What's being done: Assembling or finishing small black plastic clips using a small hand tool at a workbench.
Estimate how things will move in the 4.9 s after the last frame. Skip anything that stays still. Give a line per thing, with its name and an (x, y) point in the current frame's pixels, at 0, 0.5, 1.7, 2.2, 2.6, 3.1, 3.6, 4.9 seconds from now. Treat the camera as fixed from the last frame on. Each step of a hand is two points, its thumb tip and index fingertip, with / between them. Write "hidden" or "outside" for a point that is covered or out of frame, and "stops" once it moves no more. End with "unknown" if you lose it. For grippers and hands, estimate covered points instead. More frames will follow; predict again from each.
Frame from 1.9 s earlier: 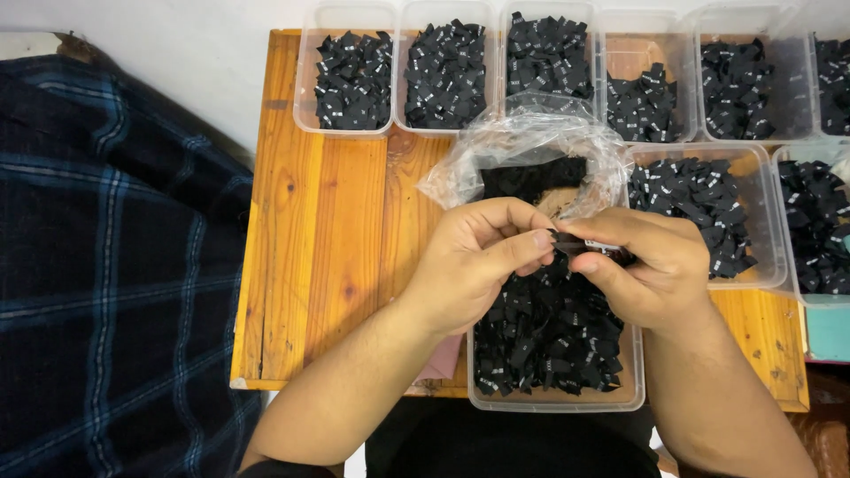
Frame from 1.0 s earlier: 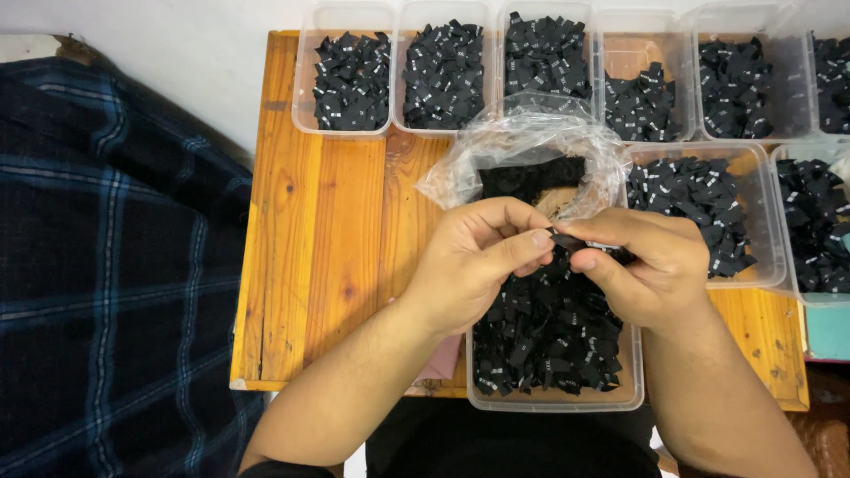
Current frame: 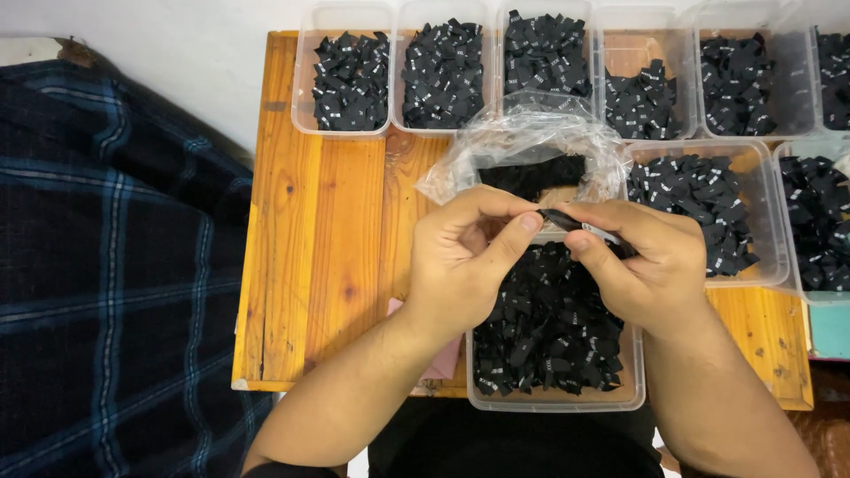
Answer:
black thread snips: (592, 231) (591, 231) (590, 231) (590, 224) (590, 218) (590, 211) (605, 212) (658, 188)
small black label: (542, 214) (542, 214) (539, 211) (542, 214) (533, 197) (517, 183) (519, 184) (587, 197)
left hand: (534, 220)/(535, 216) (535, 219)/(537, 215) (532, 217)/(535, 220) (531, 212)/(534, 221) (523, 206)/(529, 195) (511, 196)/(517, 180) (513, 200)/(523, 175) (537, 222)/(543, 192)
right hand: (569, 237)/(566, 211) (566, 239)/(562, 210) (560, 228)/(556, 209) (564, 223)/(550, 227) (574, 208)/(556, 197) (571, 210)/(559, 178) (574, 211)/(563, 203) (616, 191)/(613, 184)

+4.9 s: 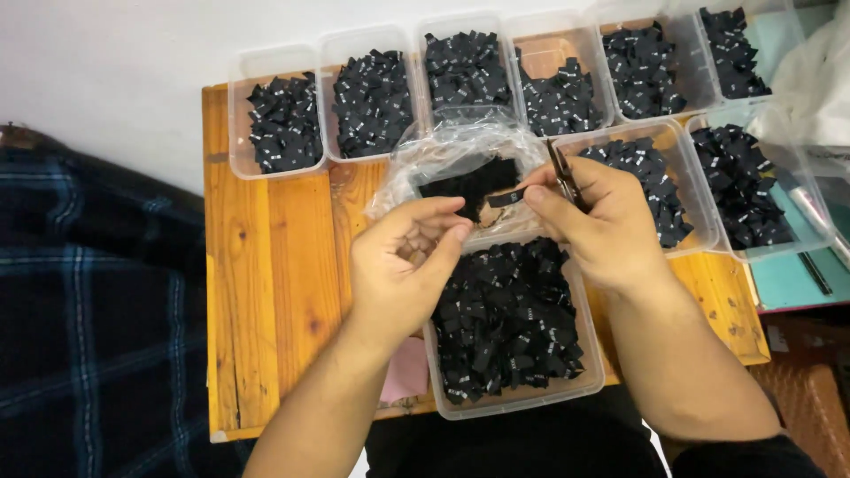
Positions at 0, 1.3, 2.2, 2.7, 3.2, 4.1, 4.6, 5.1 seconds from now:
black thread snips: (564, 179) (722, 91) (558, 220) (543, 249) (537, 253) (552, 239) (608, 223) (810, 204)
small black label: hidden hidden hidden (473, 252) (470, 252) (474, 243) (534, 215) hidden
left hand: (462, 229)/(461, 201) (439, 250)/(466, 252) (443, 272)/(437, 287) (470, 259)/(464, 269) (472, 256)/(474, 243) (461, 246)/(462, 244) (461, 232)/(463, 226) (484, 250)/(490, 232)
right hand: (530, 188)/(526, 182) (701, 94)/(692, 86) (512, 218)/(504, 215) (494, 261)/(489, 243) (485, 254)/(482, 245) (506, 241)/(491, 226) (557, 219)/(560, 219) (779, 197)/(769, 201)

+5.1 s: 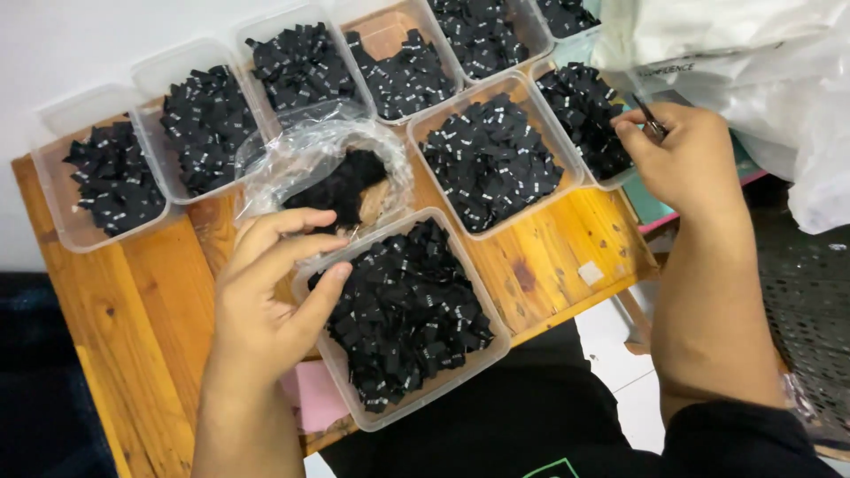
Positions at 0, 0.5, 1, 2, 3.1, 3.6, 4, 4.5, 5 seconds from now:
black thread snips: (651, 123) (538, 186) (425, 292) (419, 263) (451, 215) (628, 152) (673, 142) (653, 162) (606, 191)
small black label: hidden hidden hidden (365, 287) (410, 228) hidden hidden hidden hidden
left hand: (342, 262)/(343, 242) (367, 318)/(363, 307) (363, 334)/(355, 328) (353, 287)/(344, 290) (353, 281)/(339, 283) (343, 275)/(359, 266) (332, 268)/(356, 269) (333, 260)/(354, 260) (337, 275)/(348, 267)
right hand: (625, 124)/(620, 129) (508, 187)/(490, 183) (404, 305)/(385, 286) (382, 290)/(388, 272) (414, 230)/(426, 229) (593, 139)/(597, 144) (635, 136)/(634, 142) (626, 149)/(621, 156) (577, 176)/(578, 152)

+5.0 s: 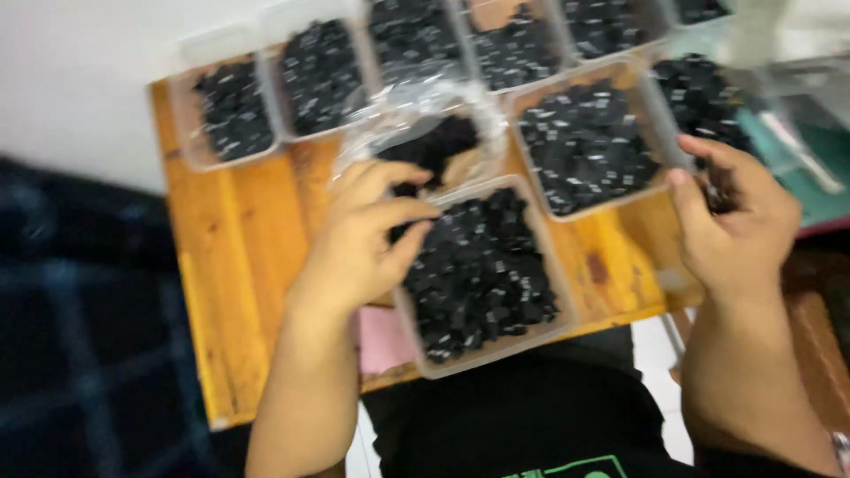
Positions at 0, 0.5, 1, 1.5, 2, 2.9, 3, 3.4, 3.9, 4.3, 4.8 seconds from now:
black thread snips: (711, 189) (574, 218) (549, 222) (519, 231) (534, 225) (600, 178) (603, 175) (565, 247) (529, 261) (509, 277) (491, 309)
small black label: hidden hidden hidden (452, 211) (472, 234) hidden hidden hidden hidden hidden hidden
left hand: (427, 219)/(436, 216) (438, 244)/(448, 229) (441, 236)/(441, 242) (441, 224)/(444, 224) (430, 231)/(449, 233) (439, 238)/(449, 221) (440, 237)/(449, 220) (437, 247)/(436, 252) (453, 267)/(457, 253) (434, 236)/(445, 235) (412, 212)/(426, 214)
right hand: (679, 169)/(687, 143) (536, 206)/(531, 191) (516, 212)/(507, 194) (477, 238)/(475, 207) (491, 237)/(491, 240) (582, 167)/(589, 162) (573, 162)/(590, 154) (519, 262)/(523, 239) (516, 266)/(496, 239) (509, 275)/(480, 256) (501, 293)/(465, 303)

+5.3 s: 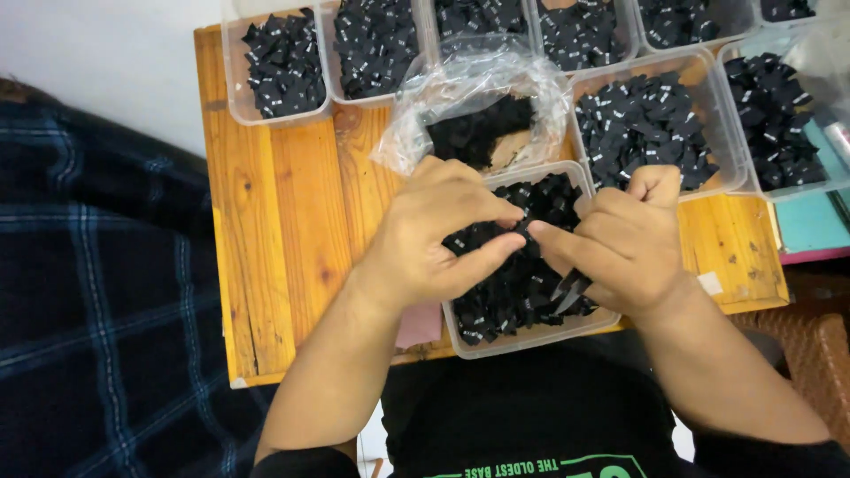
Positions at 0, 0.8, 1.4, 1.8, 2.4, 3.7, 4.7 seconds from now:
black thread snips: (571, 288) (607, 231) (842, 181) (822, 184) (771, 223) (685, 252) (591, 269)
left hand: (522, 233)/(517, 222) (520, 230)/(531, 210) (525, 214)/(529, 203) (512, 198)/(518, 195) (467, 286)/(477, 292) (475, 283)/(480, 276) (503, 238)/(499, 239)
right hand: (541, 238)/(536, 224) (541, 226)/(545, 223) (817, 158)/(806, 162) (805, 168)/(801, 153) (710, 188)/(703, 177) (641, 211)/(625, 213) (528, 267)/(532, 240)

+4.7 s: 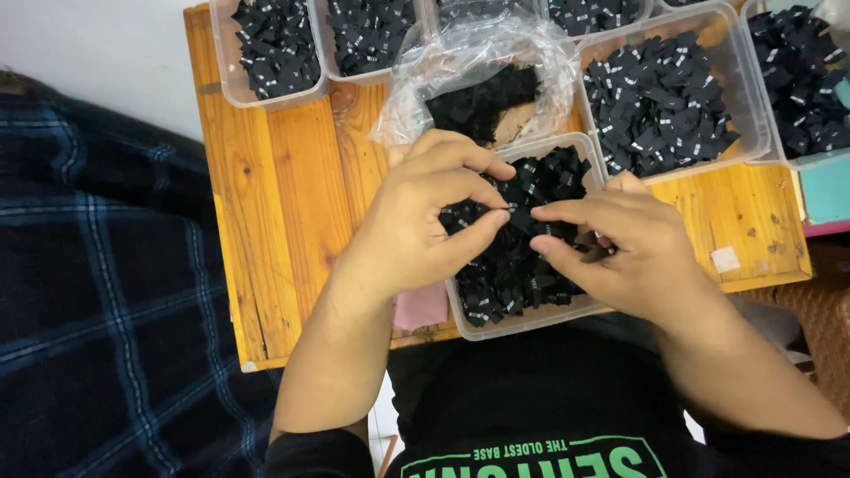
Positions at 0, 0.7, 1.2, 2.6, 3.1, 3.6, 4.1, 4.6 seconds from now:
black thread snips: (598, 243) (694, 186) (820, 169) (692, 227) (649, 242) (644, 253) (615, 244) (610, 236)
small black label: (515, 211) (607, 167) hidden hidden hidden hidden hidden hidden
left hand: (504, 213)/(501, 214) (511, 200)/(515, 192) (491, 196)/(509, 207) (481, 256)/(485, 270) (485, 262)/(485, 274) (527, 244)/(533, 240) (523, 229)/(551, 235) (539, 242)/(548, 199)
right hand: (532, 243)/(536, 215) (622, 182)/(629, 195) (774, 130)/(774, 136) (630, 185)/(626, 178) (592, 208)/(581, 198) (575, 250)/(564, 229) (549, 257)/(555, 255) (548, 246)/(564, 252)

